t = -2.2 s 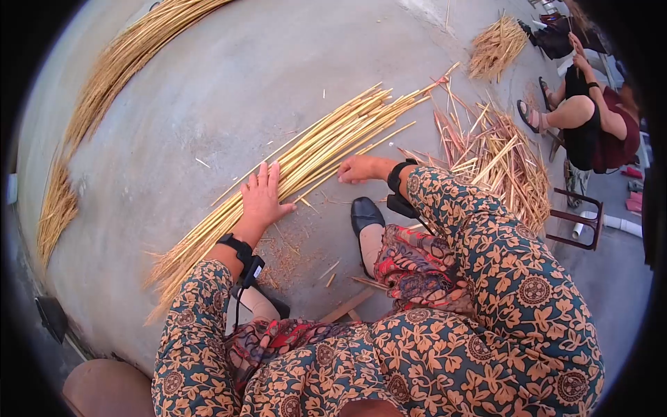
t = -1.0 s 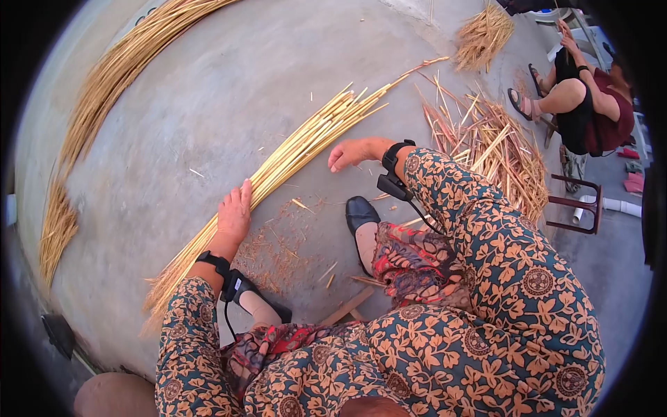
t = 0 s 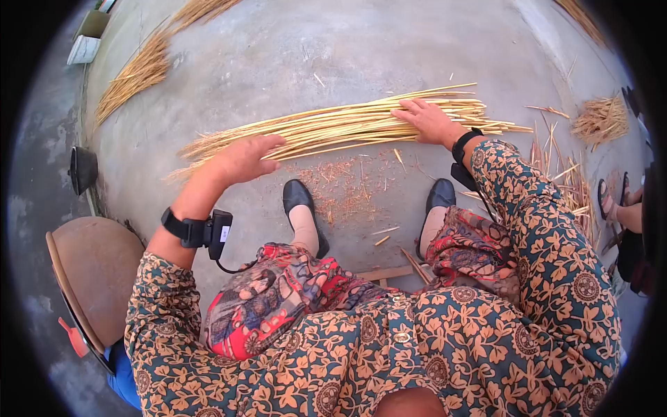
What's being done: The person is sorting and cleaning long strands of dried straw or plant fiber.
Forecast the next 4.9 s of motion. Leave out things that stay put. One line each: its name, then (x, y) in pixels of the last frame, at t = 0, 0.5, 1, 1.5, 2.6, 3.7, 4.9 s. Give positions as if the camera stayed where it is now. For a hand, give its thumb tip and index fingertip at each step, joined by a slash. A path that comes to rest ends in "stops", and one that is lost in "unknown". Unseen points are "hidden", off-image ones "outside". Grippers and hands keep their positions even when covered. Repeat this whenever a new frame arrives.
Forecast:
bundle of long yellow straw stalks: (339, 125) (355, 133) (359, 125) (377, 141) stops
long straw stalk with wispy seed head: hidden hidden hidden (388, 133) (499, 73) (501, 72) (508, 72)
left hand: (274, 165)/(283, 141) (257, 302)/(242, 274) (259, 309)/(256, 285) (271, 276)/(273, 259) (396, 108)/(390, 103) (355, 85)/(358, 83) (316, 63)/(330, 62)
right hand: (416, 135)/(395, 112) (419, 138)/(409, 132) (418, 138)/(410, 133) (418, 123)/(412, 121) (429, 106)/(410, 93) (466, 65)/(454, 66) (477, 65)/(466, 64)

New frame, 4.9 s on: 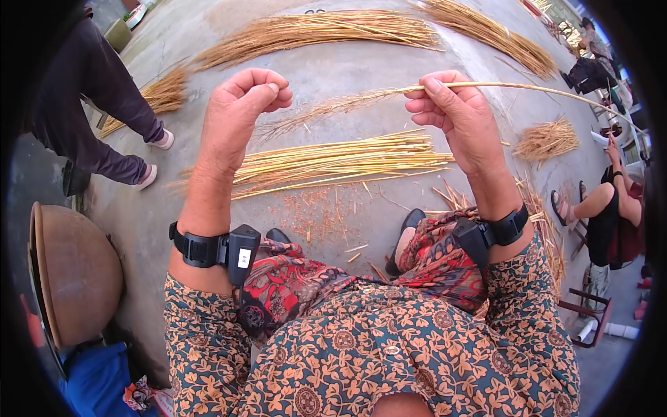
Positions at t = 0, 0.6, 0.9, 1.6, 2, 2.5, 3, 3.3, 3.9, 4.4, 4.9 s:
left hand: (270, 84)/(284, 84) (315, 115)/(313, 117) (303, 112)/(300, 115) (309, 114)/(305, 115) (306, 97)/(304, 99) (335, 122)/(340, 112) (329, 119)/(333, 111) (328, 125)/(336, 114) (324, 116)/(327, 111) (314, 109)/(312, 106) (279, 77)/(280, 75)

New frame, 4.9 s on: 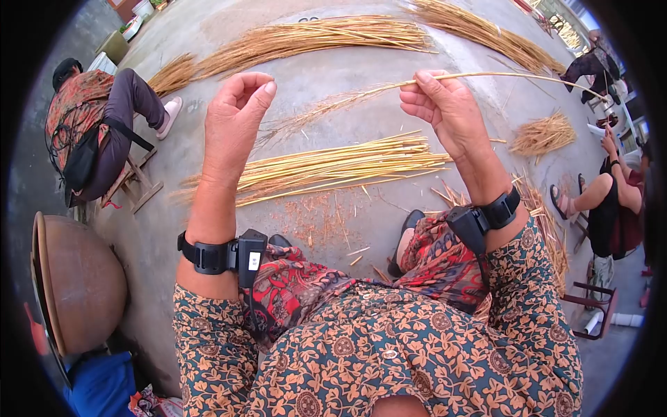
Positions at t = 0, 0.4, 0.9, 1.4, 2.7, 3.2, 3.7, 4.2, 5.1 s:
long straw stalk with wispy seed head: (459, 75) (458, 71) (454, 73) (452, 76) (449, 76) (450, 74) (446, 57) (448, 59) (458, 62)
left hand: (270, 85)/(271, 83) (306, 110)/(301, 101) (312, 123)/(312, 120) (299, 121)/(297, 123) (318, 124)/(317, 122) (305, 130)/(308, 131) (350, 121)/(362, 132) (349, 129)/(350, 133) (308, 110)/(314, 113)
right hand: (423, 74)/(414, 79) (422, 71)/(414, 75) (418, 74)/(410, 79) (407, 83)/(400, 86) (410, 85)/(403, 90) (413, 79)/(409, 89) (410, 72)/(404, 85) (413, 74)/(405, 86) (430, 65)/(424, 77)

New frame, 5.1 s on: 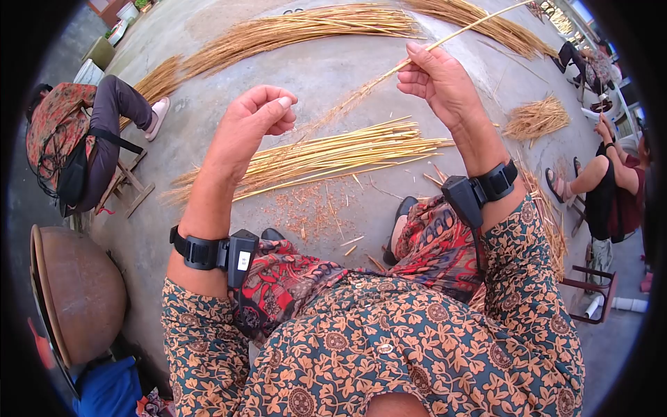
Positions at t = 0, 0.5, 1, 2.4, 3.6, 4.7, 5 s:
long straw stalk with wispy seed head: (443, 41) (444, 42) (441, 39) (440, 48) (342, 73) (304, 108) (304, 108)
left hand: (286, 98)/(293, 101) (293, 113)/(296, 114) (304, 118)/(307, 118) (301, 100)/(292, 82) (220, 122)/(214, 97) (304, 213)/(311, 185) (309, 219)/(316, 191)
right hand: (412, 45)/(407, 57) (421, 41)/(414, 53) (415, 42)/(408, 54) (385, 59)/(384, 68) (429, 68)/(426, 71) (351, 118)/(352, 119) (340, 189)/(337, 183)

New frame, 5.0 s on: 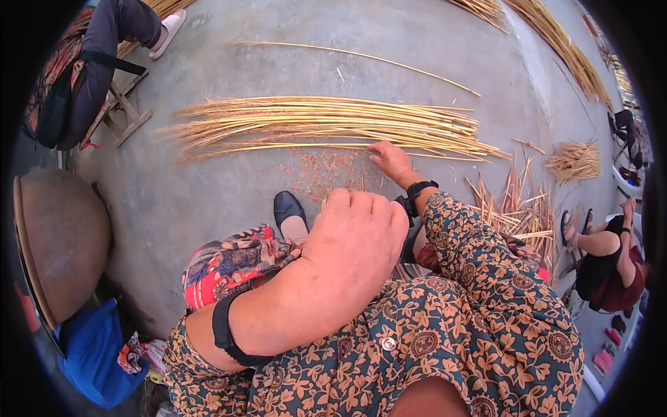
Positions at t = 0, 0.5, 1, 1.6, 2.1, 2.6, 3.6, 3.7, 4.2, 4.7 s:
long straw stalk with feathery seed head: (333, 146) (307, 179) (296, 200) (297, 201) outside outside (587, 347) (589, 335) (593, 336) (589, 297)
thin straw stalk with small seed head: hidden (332, 156) (319, 177) (308, 167) (346, 170) stops
left hand: (373, 243)/(389, 208) (373, 244)/(381, 216) (375, 233)/(380, 210) (373, 231)/(376, 209) (331, 113)/(326, 109) (460, 124)/(481, 111) (402, 103)/(398, 83) (398, 99)/(398, 81) (379, 100)/(380, 97) (282, 58)/(288, 48)
right hand: (373, 158)/(371, 150) (365, 159)/(362, 155) (365, 169)/(361, 156) (359, 163)/(354, 161) (491, 96)/(484, 88) (487, 121)/(482, 104) (495, 144)/(482, 127) (493, 143)/(483, 123) (502, 143)/(500, 126) (520, 141)/(520, 131)

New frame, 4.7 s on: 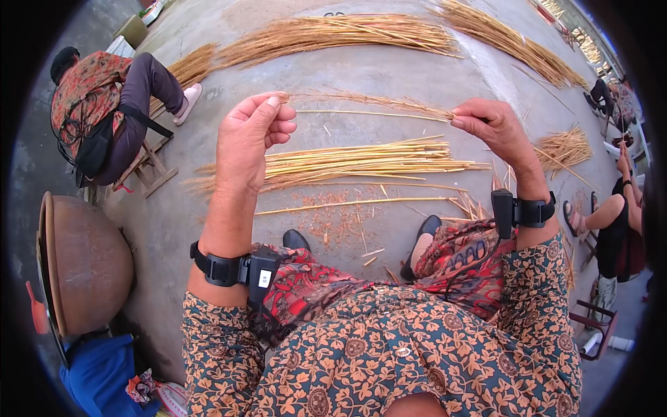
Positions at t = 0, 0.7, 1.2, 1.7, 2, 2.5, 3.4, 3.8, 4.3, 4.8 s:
long straw stalk with feathery seed head: (469, 121) (464, 119) (467, 122) (466, 124) (467, 130) (473, 135) (463, 135) (461, 138) (467, 132) (402, 112)
left hand: (278, 100)/(282, 96) (286, 115)/(291, 116) (296, 119)/(294, 109) (312, 135)/(311, 131) (303, 134)/(301, 134) (298, 113)/(293, 112) (373, 124)/(376, 126) (375, 142)/(375, 144) (371, 151)/(365, 158) (263, 93)/(274, 100)
right hand: (455, 122)/(456, 117) (453, 121)/(454, 115) (456, 128)/(457, 120) (451, 131)/(454, 122) (443, 136)/(445, 128) (447, 133)/(449, 138) (431, 127)/(426, 131) (431, 133)/(429, 134) (432, 121)/(430, 122) (441, 129)/(433, 114)

